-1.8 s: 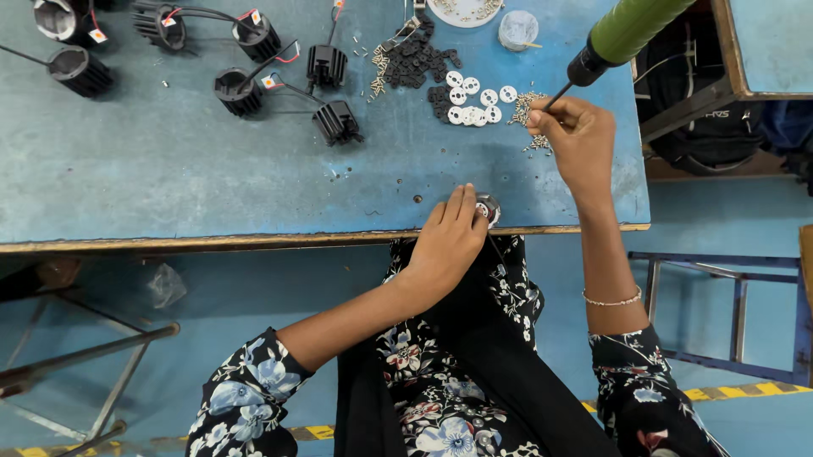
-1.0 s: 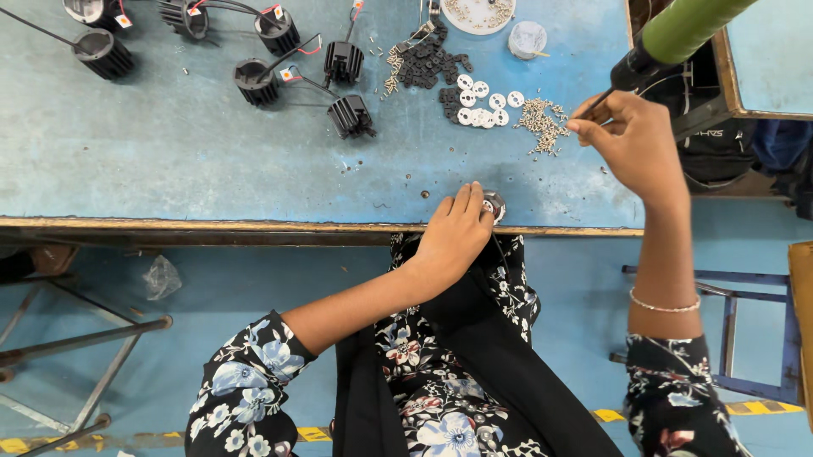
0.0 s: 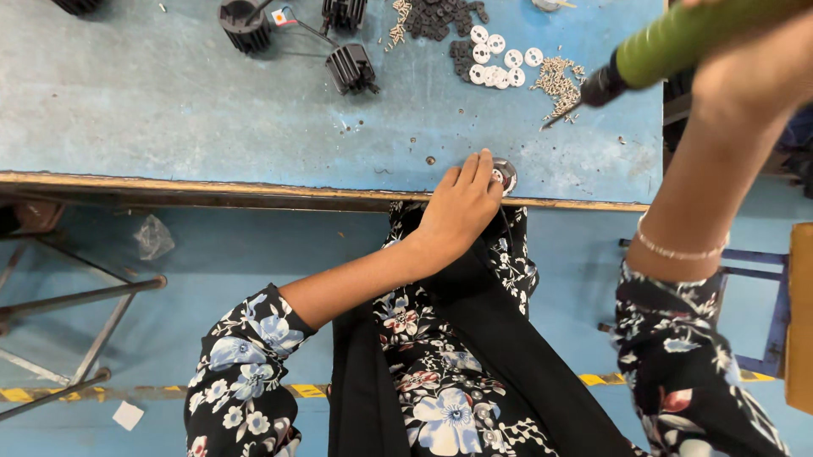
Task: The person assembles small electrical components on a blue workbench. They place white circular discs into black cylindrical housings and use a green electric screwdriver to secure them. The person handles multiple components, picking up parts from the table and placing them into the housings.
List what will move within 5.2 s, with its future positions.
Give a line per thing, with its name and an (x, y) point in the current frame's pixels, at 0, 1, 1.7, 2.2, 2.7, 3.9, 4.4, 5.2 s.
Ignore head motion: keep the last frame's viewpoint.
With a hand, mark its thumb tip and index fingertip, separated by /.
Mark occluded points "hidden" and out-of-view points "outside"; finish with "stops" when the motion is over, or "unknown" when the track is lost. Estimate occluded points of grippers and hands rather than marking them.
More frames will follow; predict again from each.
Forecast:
green electric screwdriver: (700, 18) (668, 97) (652, 93) (666, 79) (743, 80) (767, 88) (750, 130) (710, 159)
small silver screw: (564, 102) (501, 145) hidden hidden hidden hidden hidden hidden
small silver screw: hidden hidden hidden hidden hidden hidden (489, 138) (493, 175)
left hand: (484, 196)/(486, 174) (473, 196)/(478, 172) (476, 197)/(480, 179) (476, 195)/(480, 178) (488, 195)/(488, 169) (543, 108)/(540, 107) (483, 139)/(490, 143) (473, 177)/(485, 182)

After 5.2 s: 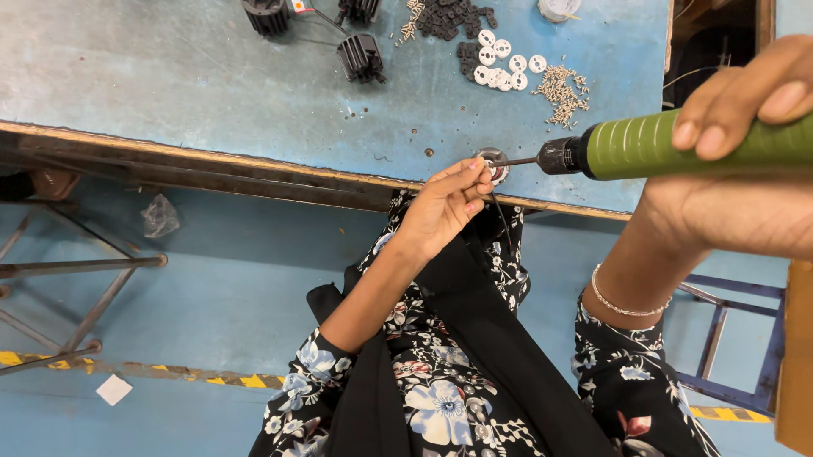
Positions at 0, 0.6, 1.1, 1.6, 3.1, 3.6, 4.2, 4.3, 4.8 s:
green electric screwdriver: (680, 142) (679, 138) (709, 137) (704, 125) (653, 38) (636, 30) (650, 30) (650, 28) (627, 23)
small silver screw: (490, 164) (489, 166) (531, 166) (531, 161) hidden hidden hidden hidden hidden
left hand: (472, 164)/(482, 170) (467, 168)/(480, 165) (513, 183)/(482, 124) (489, 189)/(497, 163) (501, 182)/(498, 158) stops
right hand: outside/(770, 127) outside/(787, 121) outside/(776, 125) outside/(747, 104) (655, 62)/(632, 22) (614, 56)/(608, 12) (637, 47)/(624, 5) (645, 48)/(629, 7) (606, 47)/(584, 26)

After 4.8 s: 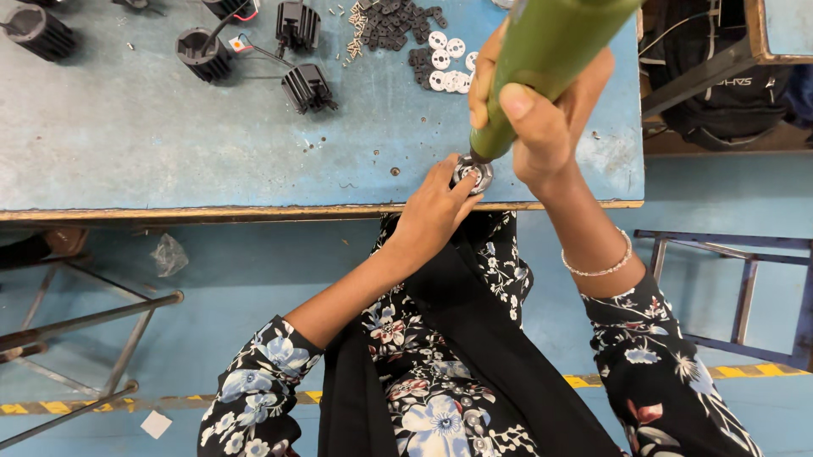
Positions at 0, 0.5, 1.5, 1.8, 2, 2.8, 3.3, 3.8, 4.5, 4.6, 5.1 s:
green electric screwdriver: (540, 57) (546, 52) (591, 44) (584, 37) (583, 34) (567, 31) (654, 44) (693, 69) (557, 88) (551, 89) (557, 97)
left hand: (477, 199)/(473, 174) (476, 198)/(473, 173) (477, 195)/(470, 169) (478, 192)/(469, 168) (478, 191)/(468, 167) (478, 190)/(469, 164) (483, 197)/(466, 150) (478, 201)/(466, 158) (469, 204)/(470, 175) stops
right hand: (514, 93)/(501, 59) (514, 89)/(504, 66) (572, 78)/(547, 37) (564, 75)/(538, 32) (561, 73)/(534, 33) (547, 68)/(519, 30) (735, 19)/outside (800, 91)/(655, 55) (642, 122)/(585, 71) (639, 121)/(582, 75) (606, 110)/(597, 72)

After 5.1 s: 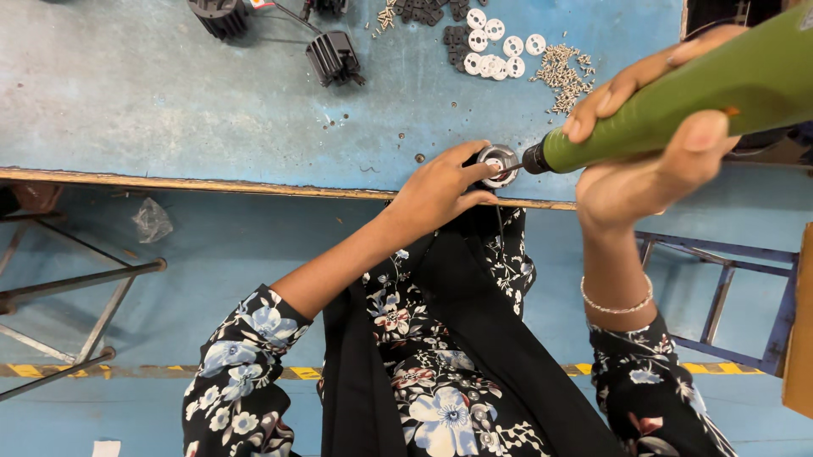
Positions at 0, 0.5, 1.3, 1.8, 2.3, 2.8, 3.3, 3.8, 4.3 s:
green electric screwdriver: (680, 102) (672, 106) (811, 140) (605, 9) stops
black finned housing with cable: (497, 165) (497, 167) (494, 173) (509, 207) (504, 218) (478, 206) (480, 217) (490, 240) (500, 259)
left hand: (492, 200)/(495, 167) (495, 196)/(495, 167) (494, 200)/(489, 148) (506, 230)/(493, 184) (509, 254)/(503, 201) (474, 227)/(473, 184) (446, 199)/(480, 208) (465, 232)/(496, 213) (500, 282)/(498, 229)
right hand: (689, 114)/(671, 68) (602, 79)/(675, 68) outside (618, 188)/(617, 204) (513, 231)/(507, 202) (510, 240)/(505, 227) (510, 257)/(506, 242) (515, 277)/(530, 267) (526, 273)/(539, 275)

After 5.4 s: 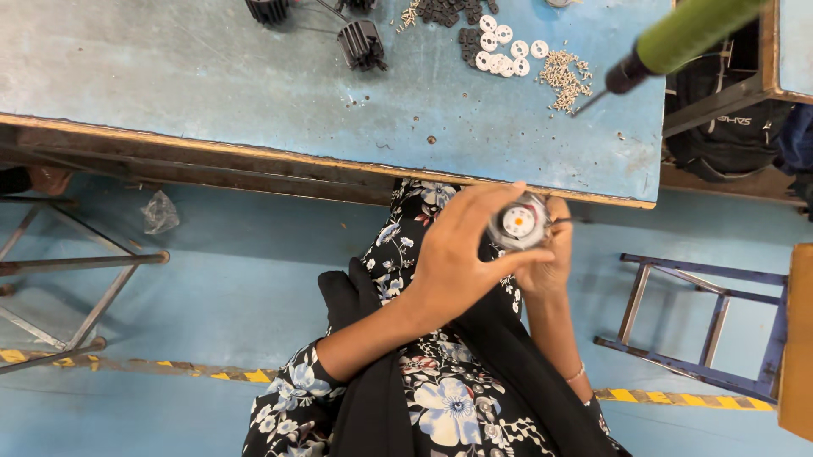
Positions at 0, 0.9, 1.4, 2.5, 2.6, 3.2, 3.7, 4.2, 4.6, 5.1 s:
black finned housing with cable: (520, 222) (491, 201) (494, 201) (491, 198) (492, 197) (485, 131) (470, 124) stops
left hand: (537, 255)/(510, 188) (462, 184)/(490, 171) (466, 182)/(490, 171) (457, 176)/(488, 173) (456, 175)/(491, 175) (473, 114)/(473, 117) (467, 144)/(469, 125) (471, 145)/(474, 126) (475, 146)/(465, 109) (475, 149)/(457, 109)
right hand: (555, 226)/(542, 217) (508, 217)/(514, 199) (518, 214)/(519, 204) (507, 222)/(512, 209) (505, 220)/(511, 214) (488, 155)/(486, 135) (484, 166)/(472, 148) (468, 23)/(463, 11) (475, 38)/(472, 28) (474, 40)/(471, 31)

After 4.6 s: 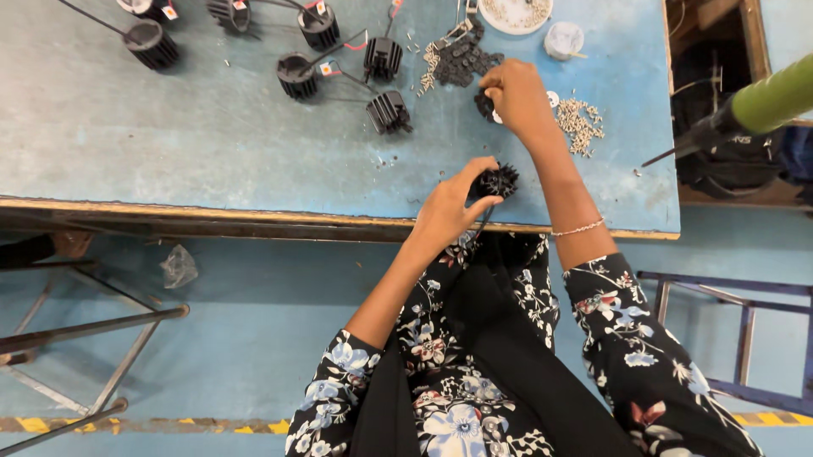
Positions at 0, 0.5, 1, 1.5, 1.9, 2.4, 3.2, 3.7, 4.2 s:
small black plastic clip: hidden (488, 93) (500, 175) (498, 179) (500, 177) (498, 172) hidden hidden hidden
left hand: (500, 201)/(489, 166) (500, 203)/(481, 166) (497, 202)/(479, 165) (498, 203)/(492, 169) (494, 183)/(494, 173) (492, 177)/(490, 170) stops
right hand: (490, 93)/(487, 84) (494, 101)/(491, 92) (508, 185)/(506, 179) (509, 190)/(505, 184) (508, 193)/(503, 184) (506, 189)/(507, 172) (562, 145)/(564, 140) (570, 146)/(576, 143) (571, 145)/(574, 132)

